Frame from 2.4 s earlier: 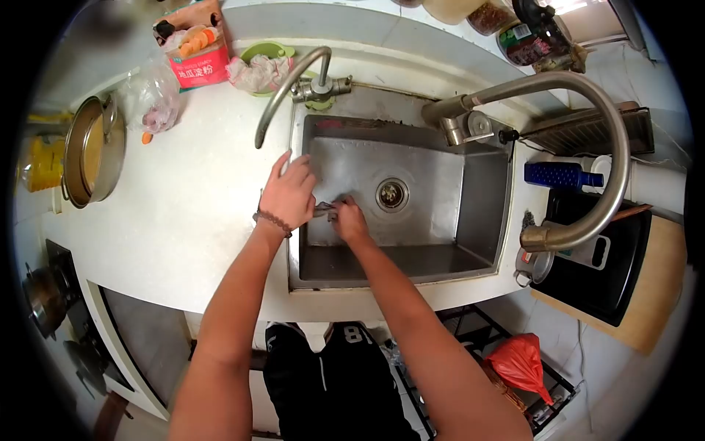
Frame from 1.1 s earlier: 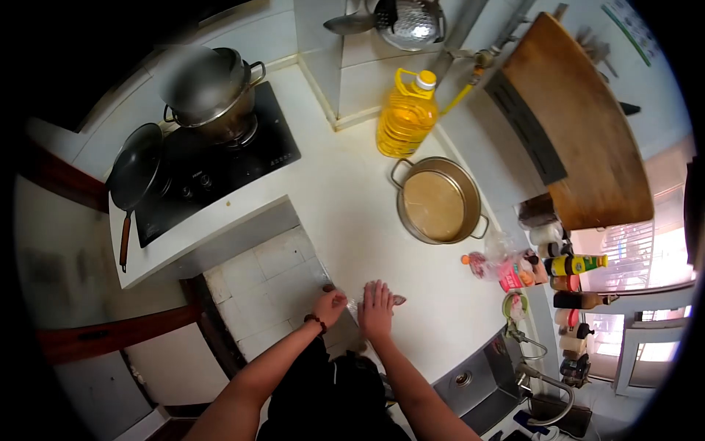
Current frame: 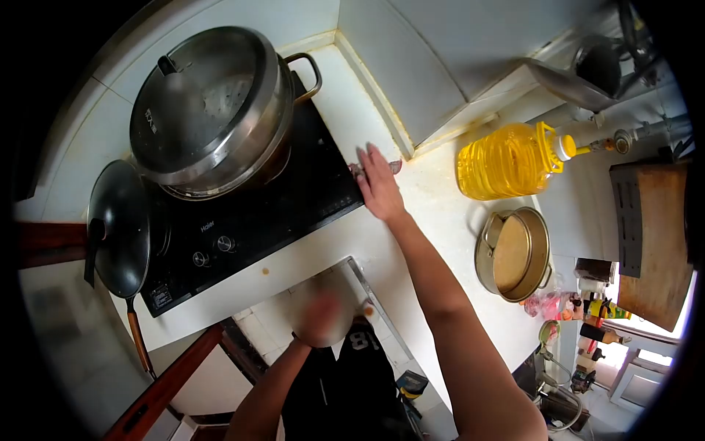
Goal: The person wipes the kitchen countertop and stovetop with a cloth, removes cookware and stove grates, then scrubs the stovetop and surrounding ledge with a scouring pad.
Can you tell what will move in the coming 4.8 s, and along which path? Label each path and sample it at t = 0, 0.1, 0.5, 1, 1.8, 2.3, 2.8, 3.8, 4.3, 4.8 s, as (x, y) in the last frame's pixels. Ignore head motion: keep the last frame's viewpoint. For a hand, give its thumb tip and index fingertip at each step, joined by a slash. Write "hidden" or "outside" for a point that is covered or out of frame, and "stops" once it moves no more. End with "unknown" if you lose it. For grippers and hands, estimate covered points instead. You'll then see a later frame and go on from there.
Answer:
gray and pink cloth: (374, 170) (373, 173) (347, 125) (431, 208) (249, 283) (212, 299) (168, 277) (131, 327) (106, 241) (123, 268)
left hand: (335, 310)/(337, 304) (330, 306)/(333, 302) (321, 304)/(322, 295) (330, 306)/(329, 301) (251, 339)/(254, 335) (200, 352)/(204, 348) (194, 355)/(199, 352) (148, 342)/(136, 329) (116, 251)/(112, 237) (133, 286)/(128, 272)
right hand: (362, 182)/(365, 156) (368, 191)/(368, 166) (346, 147)/(343, 124) (415, 218)/(427, 198) (252, 293)/(249, 269) (222, 309)/(208, 299) (169, 297)/(162, 277) (155, 343)/(140, 327) (176, 348)/(168, 321) (141, 333)/(133, 311)

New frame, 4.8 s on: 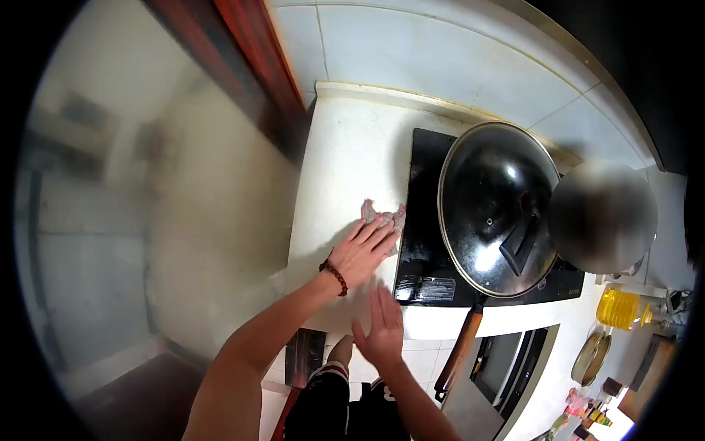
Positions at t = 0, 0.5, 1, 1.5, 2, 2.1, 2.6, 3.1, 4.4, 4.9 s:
gray and pink cloth: (382, 218) (386, 140) (366, 121) (339, 242) (323, 140) (323, 188) (379, 319) (495, 315) (546, 263) (552, 272)
left hand: (387, 252)/(396, 231) (395, 172)/(399, 148) (374, 145)/(377, 124) (350, 274)/(354, 247) (336, 164)/(336, 141) (334, 216)/(334, 192) (395, 349)/(392, 325) (488, 331)/(499, 317) (554, 286)/(548, 263) (529, 317)/(534, 306)
right hand: (357, 319)/(378, 289) (366, 309)/(390, 277) (366, 308)/(391, 275) (368, 309)/(390, 276) (367, 307)/(389, 274) (367, 308)/(389, 276) (371, 340)/(372, 320) (515, 359)/(522, 345) (542, 347)/(546, 337) (535, 301)/(546, 281)

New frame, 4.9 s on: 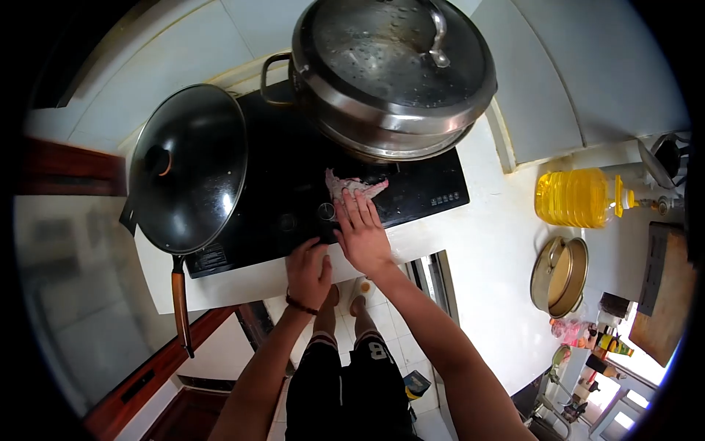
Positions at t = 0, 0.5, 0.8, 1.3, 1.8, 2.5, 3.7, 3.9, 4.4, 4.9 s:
gray and pink cloth: (352, 189) (416, 185) (329, 184) (290, 113) (283, 121) (281, 168) (310, 235) (366, 209) (329, 184) (287, 111)
left hand: (327, 259)/(325, 244) (299, 270)/(295, 259) (284, 267)/(278, 257) (283, 231)/(274, 216) (284, 233)/(275, 219) (280, 234)/(270, 218) (269, 270)/(266, 257) (278, 262)/(274, 249) (286, 239)/(274, 221) (288, 232)/(277, 215)
right hand: (339, 235)/(343, 204) (403, 209)/(416, 184) (324, 213)/(327, 186) (275, 136)/(283, 109) (275, 149)/(266, 131) (286, 198)/(270, 174) (314, 259)/(311, 232) (351, 236)/(361, 206) (332, 208)/(323, 182) (275, 139)/(272, 113)

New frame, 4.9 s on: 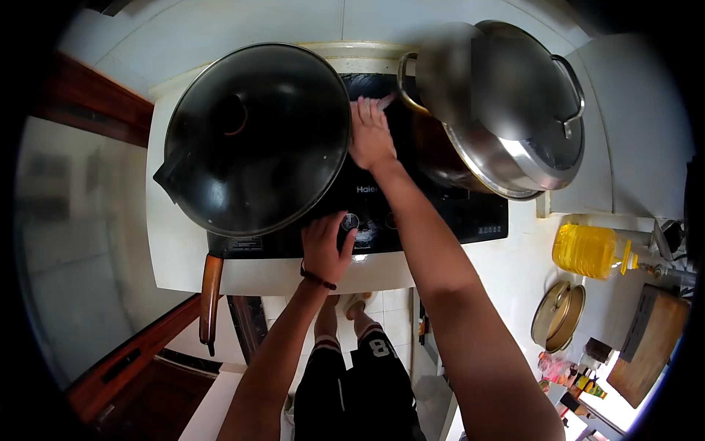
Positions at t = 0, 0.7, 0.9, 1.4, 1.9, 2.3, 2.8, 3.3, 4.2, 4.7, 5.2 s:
gray and pink cloth: (370, 107) (415, 204) (474, 216) (503, 140) (497, 200) (494, 189) (464, 226) (287, 229) (209, 206) (212, 134) (224, 98)
left hand: (352, 232)/(344, 213) (355, 234)/(349, 216) (402, 248)/(401, 235) (481, 241)/(484, 229) (481, 236)/(483, 225) (465, 242)/(467, 229) (388, 284)/(388, 274) (267, 313)/(261, 303) (223, 248)/(212, 224) (216, 151)/(211, 135) (225, 116)/(225, 96)
right hand: (350, 131)/(353, 104) (421, 226)/(412, 203) (472, 236)/(474, 212) (498, 158)/(501, 139) (494, 221)/(500, 196) (489, 204)/(499, 181) (450, 242)/(465, 219) (278, 251)/(279, 226) (223, 244)/(215, 224) (231, 242)/(226, 223) (233, 239)/(228, 220)

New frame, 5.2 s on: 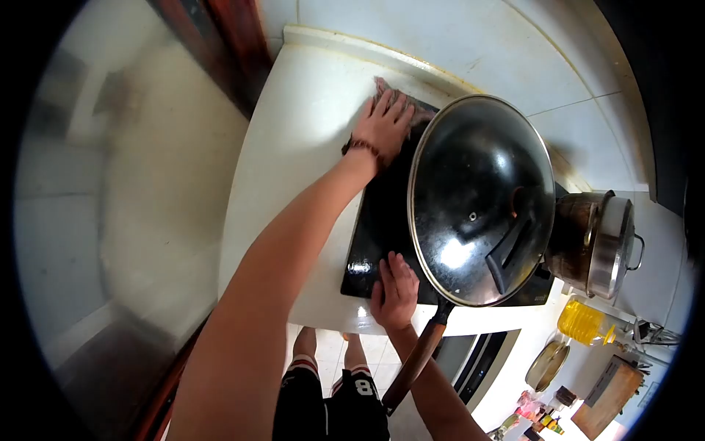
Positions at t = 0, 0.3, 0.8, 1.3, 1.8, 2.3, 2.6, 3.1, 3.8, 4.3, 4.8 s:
gray and pink cloth: (397, 104) (369, 216) (360, 252) (353, 255) stops
black wok with glass lid and wooden handle: (481, 201) (481, 201) (481, 201) (533, 253) (527, 236) (541, 362) (531, 409) outside (495, 434) stops
left hand: (402, 130)/(407, 105) (370, 253)/(380, 224) (358, 290)/(374, 265) (374, 352)/(390, 349) (432, 348)/(420, 346) (427, 429)/(431, 419) outside outside outside outside (474, 420)/(471, 416)
right hand: (381, 282)/(384, 261) (380, 283)/(384, 263) (386, 293)/(388, 276) (423, 370)/(402, 355) (391, 334)/(383, 333) (409, 437)/(415, 415) outside/(435, 440) outside outside outside outside

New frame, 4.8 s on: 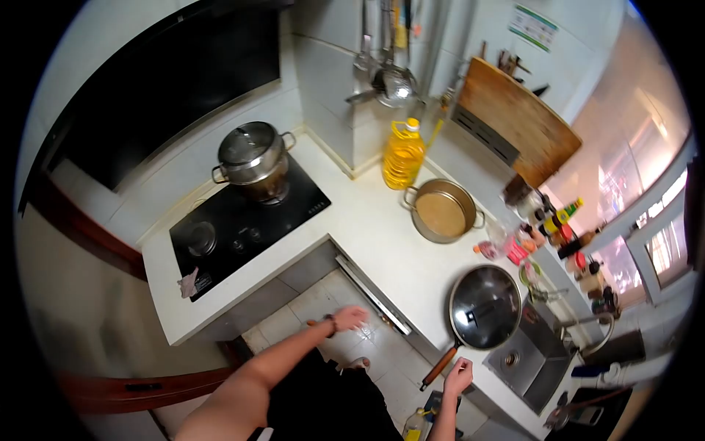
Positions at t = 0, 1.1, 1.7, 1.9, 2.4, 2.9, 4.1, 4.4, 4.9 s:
gray and pink cloth: (188, 284) (188, 284) (188, 284) (188, 284) (188, 284) (188, 284) (188, 284) (189, 281) (181, 266)
steel steamer pot with lid: (253, 159) (255, 158) (278, 161) (307, 174) (383, 222) (402, 235) (395, 236) stops
left hand: (365, 316)/(366, 316) (213, 177)/(218, 180) (230, 168)/(235, 173) (257, 173)/(261, 177) (333, 202)/(333, 209) (354, 213)/(353, 220) (199, 289)/(199, 290) (195, 289)/(185, 278) (185, 271)/(179, 261)
right hand: (457, 356)/(455, 360) (294, 142)/(297, 146) (329, 155)/(327, 162) (360, 178)/(358, 183) (432, 244)/(427, 246) (448, 259)/(442, 263) (222, 244)/(222, 241) (185, 291)/(184, 284) (210, 284)/(212, 278)

